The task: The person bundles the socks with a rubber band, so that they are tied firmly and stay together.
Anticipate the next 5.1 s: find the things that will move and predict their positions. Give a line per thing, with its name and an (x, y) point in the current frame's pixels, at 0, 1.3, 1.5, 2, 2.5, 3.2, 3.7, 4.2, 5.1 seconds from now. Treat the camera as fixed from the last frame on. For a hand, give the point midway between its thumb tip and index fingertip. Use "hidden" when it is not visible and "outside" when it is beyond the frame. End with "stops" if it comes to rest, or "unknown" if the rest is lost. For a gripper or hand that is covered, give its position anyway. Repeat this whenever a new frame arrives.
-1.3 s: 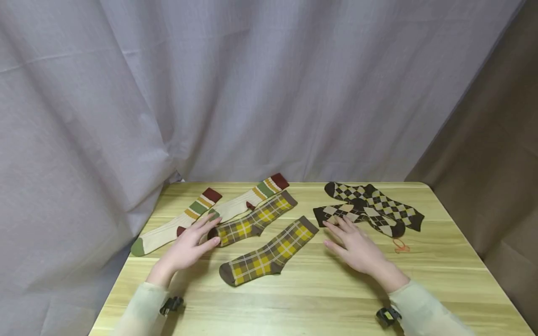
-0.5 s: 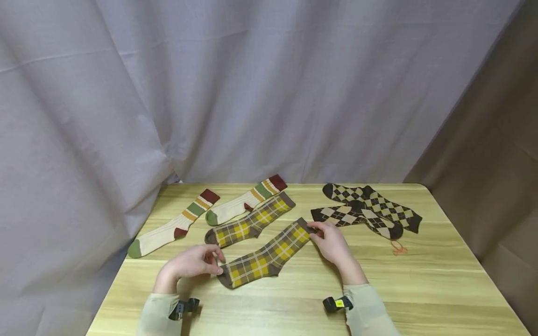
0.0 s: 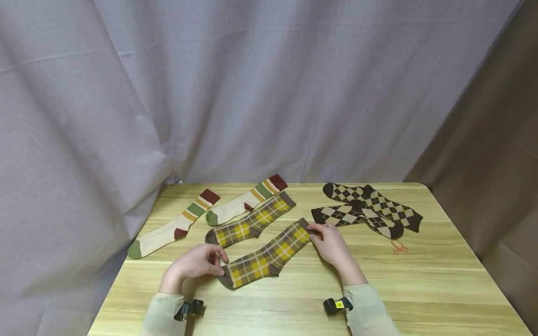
yellow and brown plaid sock: (268, 258) (267, 257) (269, 257) (273, 260) (278, 264) stops
left hand: (235, 267) (229, 263) (232, 259) (239, 257) (245, 256) (241, 258) (241, 259) (241, 260) (234, 245)
right hand: (318, 231) (319, 235) (322, 240) (333, 253) (339, 257) (341, 265) (341, 263) (341, 264) (335, 246)

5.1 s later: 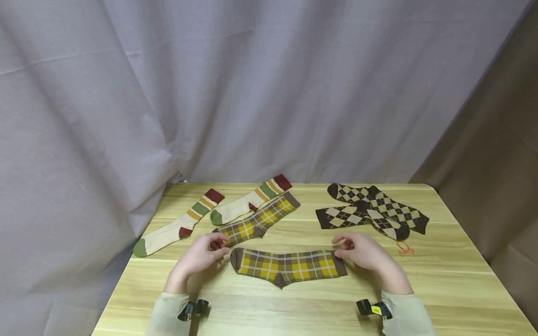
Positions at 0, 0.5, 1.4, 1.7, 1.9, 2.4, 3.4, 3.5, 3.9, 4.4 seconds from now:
yellow and brown plaid sock: (257, 222) (257, 222) (257, 223) (257, 222) (257, 223) (257, 225) (260, 234) stops
left hand: (239, 245) (221, 232) (229, 235) stops
right hand: (339, 247) (311, 212) (301, 201) (302, 202) (302, 204) (304, 211) (315, 226) stops

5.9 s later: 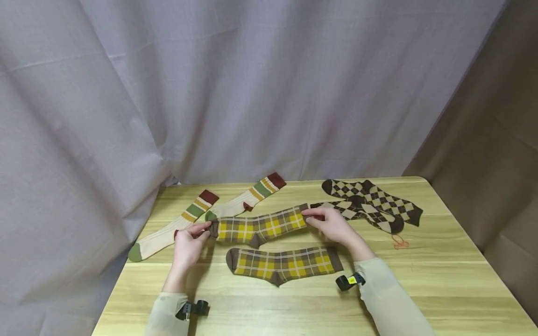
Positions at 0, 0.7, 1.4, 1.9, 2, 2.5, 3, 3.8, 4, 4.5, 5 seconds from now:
yellow and brown plaid sock: (257, 229) (266, 235) (278, 249) (280, 258) (280, 260) (280, 264) stops
left hand: (220, 226) (226, 226) (238, 238) (240, 244) (241, 246) (241, 249) (241, 254) stops
right hand: (313, 216) (327, 224) (341, 232) (344, 242) (344, 244) (343, 249) (341, 255) (344, 257) stops

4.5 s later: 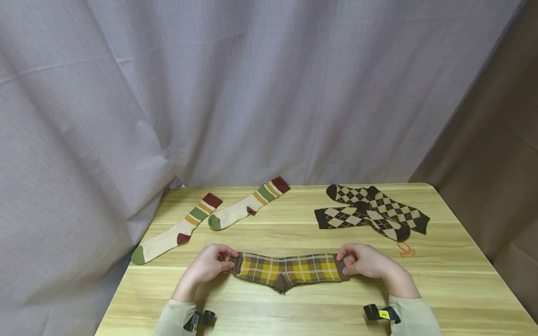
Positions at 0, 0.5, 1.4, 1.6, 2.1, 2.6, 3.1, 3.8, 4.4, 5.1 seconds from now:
dark brown argyle sock: (364, 216) (364, 216) (364, 216) (364, 216) (364, 216) (364, 216) (364, 216) (364, 216) (357, 215) (329, 215)
left hand: (245, 261) (244, 261) (245, 261) (245, 257) (243, 254) (241, 248) (242, 244) stops
right hand: (350, 266) (350, 265) (349, 265) (350, 264) (350, 262) (350, 253) (349, 237) (343, 213) (337, 215) (319, 227)

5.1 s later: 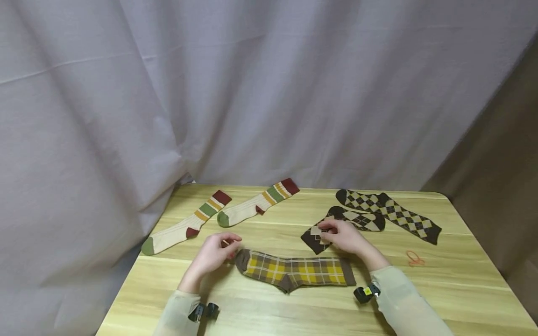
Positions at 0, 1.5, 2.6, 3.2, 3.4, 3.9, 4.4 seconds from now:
dark brown argyle sock: (338, 218) (327, 218) (311, 218) (301, 219) stops
left hand: (250, 242) (250, 242) (265, 231) (292, 221) (300, 218) stops
right hand: (328, 230) (331, 223) (317, 230) (312, 232) (313, 232) (316, 236) (319, 236)

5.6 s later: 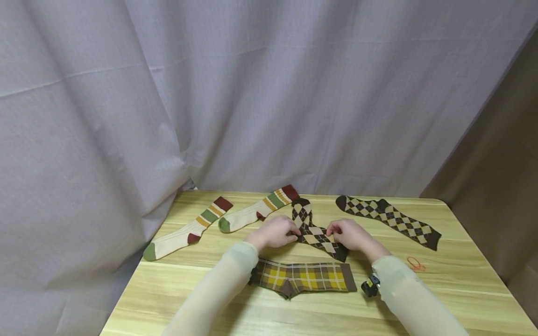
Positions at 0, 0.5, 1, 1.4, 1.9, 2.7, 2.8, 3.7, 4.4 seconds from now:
left hand: (307, 235) (312, 236) (305, 235) (304, 235) (300, 229) (287, 217) stops
right hand: (339, 234) (344, 233) (349, 240) (351, 241) (352, 241) (355, 244) stops

